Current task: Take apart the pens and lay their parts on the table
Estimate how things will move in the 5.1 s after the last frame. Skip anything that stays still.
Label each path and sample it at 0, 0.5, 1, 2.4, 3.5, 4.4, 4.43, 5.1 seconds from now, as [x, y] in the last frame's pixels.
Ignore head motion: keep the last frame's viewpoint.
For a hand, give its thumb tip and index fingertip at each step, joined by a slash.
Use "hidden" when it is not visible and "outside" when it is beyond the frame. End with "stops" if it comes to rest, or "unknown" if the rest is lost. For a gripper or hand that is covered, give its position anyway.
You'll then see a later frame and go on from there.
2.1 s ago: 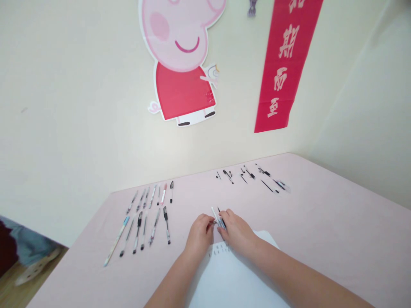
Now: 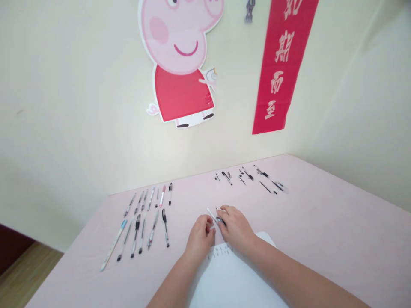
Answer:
white and blue pen barrel: [215, 219] [214, 216] [223, 204] [255, 189] stops
thin pen refill: [217, 211] [219, 210] [228, 202] [260, 188] stops
right hand: [222, 222]/[217, 214] [221, 227]/[213, 220] [233, 218]/[223, 210] [265, 198]/[256, 194] [264, 197]/[256, 193] [264, 195]/[258, 188] [265, 195]/[258, 188] [264, 193]/[262, 189]

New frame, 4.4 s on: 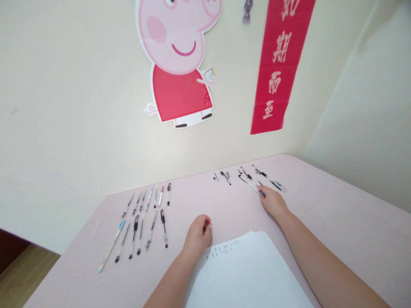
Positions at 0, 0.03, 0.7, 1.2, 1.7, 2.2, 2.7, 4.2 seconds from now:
left hand: [209, 226]/[211, 225] [209, 226]/[211, 225] [209, 226]/[211, 225] [209, 226]/[211, 225] [209, 226]/[211, 225] [209, 226]/[211, 226] [209, 227]/[211, 225] [186, 217]/[189, 219]
right hand: [263, 195]/[256, 188] [263, 194]/[256, 188] [262, 193]/[260, 188] [262, 194]/[262, 193] [262, 194]/[262, 193] [250, 195]/[247, 194] [217, 238]/[222, 242] [217, 230]/[221, 236]

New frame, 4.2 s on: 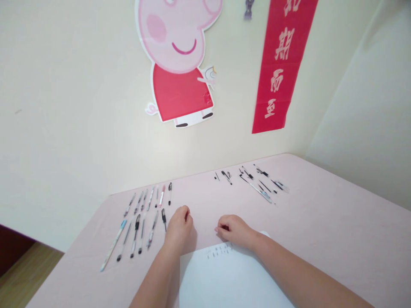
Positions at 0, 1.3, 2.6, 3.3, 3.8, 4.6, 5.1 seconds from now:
clear pen barrel with black grip: [164, 222] [197, 230] [209, 235] [209, 233] [203, 243] [200, 233] [205, 235]
black and clear pen cap: [163, 215] [201, 208] [217, 227] [217, 225] [217, 220] [214, 231] [215, 230]
small gray pen tip cone: hidden hidden hidden hidden hidden [204, 211] [213, 213]
left hand: [187, 217]/[190, 219] [201, 215]/[201, 213] [220, 224]/[216, 234] [220, 222]/[220, 233] [217, 225]/[216, 232] [206, 216]/[207, 214] [213, 222]/[211, 220]
right hand: [218, 230]/[222, 236] [218, 230]/[222, 236] [215, 223]/[218, 226] [216, 221]/[218, 224] [219, 213]/[220, 217] [218, 228]/[217, 227] [218, 219]/[217, 220]

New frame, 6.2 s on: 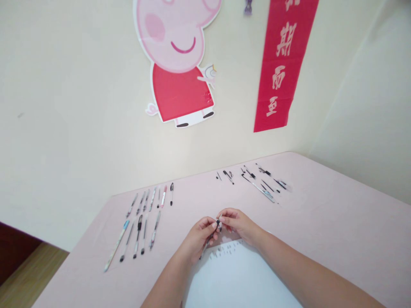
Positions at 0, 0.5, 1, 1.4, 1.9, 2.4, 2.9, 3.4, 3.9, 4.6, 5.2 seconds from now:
clear pen barrel with black grip: [210, 237] [213, 222] [213, 220] [212, 220] [212, 220] [212, 219] [212, 219] [212, 219] [209, 218] stops
small gray pen tip cone: [219, 218] [225, 210] [227, 212] [226, 214] [226, 216] [224, 215] [225, 215] [225, 215] [228, 211] [224, 223] [226, 224]
left hand: [219, 223]/[218, 227] [217, 227]/[213, 220] [210, 224]/[213, 221] [209, 223]/[213, 221] [209, 224]/[214, 222] [207, 223]/[212, 221] [207, 223]/[211, 222] [207, 223]/[211, 222] [204, 222]/[208, 220] stops
right hand: [220, 219]/[218, 221] [224, 211]/[222, 211] [226, 206]/[229, 217] [223, 213]/[228, 220] [223, 214]/[228, 221] [223, 215]/[225, 217] [225, 218]/[225, 217] [223, 214]/[226, 219] [228, 208]/[228, 209] [225, 225]/[223, 226] [230, 215]/[227, 212]

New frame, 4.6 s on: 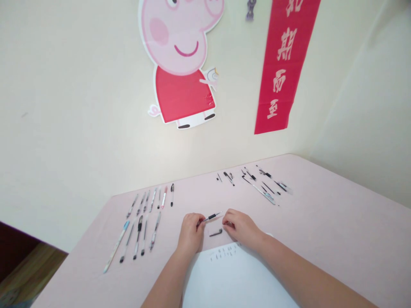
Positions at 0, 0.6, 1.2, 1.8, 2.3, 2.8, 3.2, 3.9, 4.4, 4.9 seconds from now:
clear pen barrel with black grip: [207, 219] [209, 219] [212, 222] [208, 219] [207, 219] [213, 224] [218, 235] [216, 232] [218, 229] [215, 227]
black and clear pen cap: [216, 234] [216, 234] [216, 234] [216, 234] [216, 234] [216, 234] [216, 234] [216, 234] [216, 234] [223, 227]
black ink refill: [218, 214] [221, 214] [225, 219] [228, 213] [235, 210] [221, 218] [220, 219] [218, 222] stops
left hand: [203, 223]/[206, 222] [204, 223]/[207, 222] [206, 225]/[212, 223] [204, 223]/[207, 222] [204, 222]/[206, 222] [211, 226]/[214, 226] [214, 235]/[217, 234] [212, 233]/[215, 234] [214, 229]/[219, 231] [208, 229]/[212, 225]
right hand: [226, 226]/[224, 228] [230, 216]/[227, 214] [227, 220]/[225, 222] [240, 210]/[238, 214] [251, 209]/[250, 213] [234, 218]/[233, 221] [233, 219]/[231, 221] [231, 222]/[228, 225] [226, 222]/[225, 226] [224, 237]/[220, 226]

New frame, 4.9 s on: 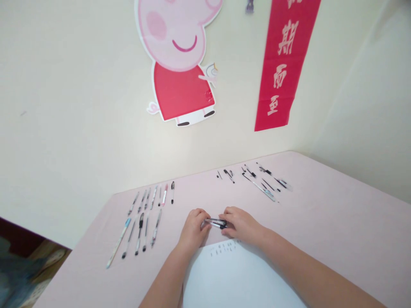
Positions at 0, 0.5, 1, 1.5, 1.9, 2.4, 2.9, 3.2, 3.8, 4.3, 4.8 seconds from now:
clear pen barrel with black grip: [215, 223] [217, 224] [218, 223] [218, 222] [214, 220] [213, 218] [221, 203] [229, 197] [246, 188] stops
left hand: [208, 225]/[212, 221] [209, 223]/[213, 223] [210, 221]/[215, 221] [210, 220]/[215, 219] [208, 220]/[212, 215] [206, 218]/[210, 213] [207, 217]/[210, 214] [208, 218]/[211, 216] stops
right hand: [223, 233]/[220, 223] [229, 222]/[221, 222] [227, 220]/[221, 220] [230, 217]/[226, 218] [222, 229]/[211, 220] [222, 229]/[208, 223] [231, 216]/[219, 208] [238, 209]/[228, 200] [252, 199]/[244, 190] stops

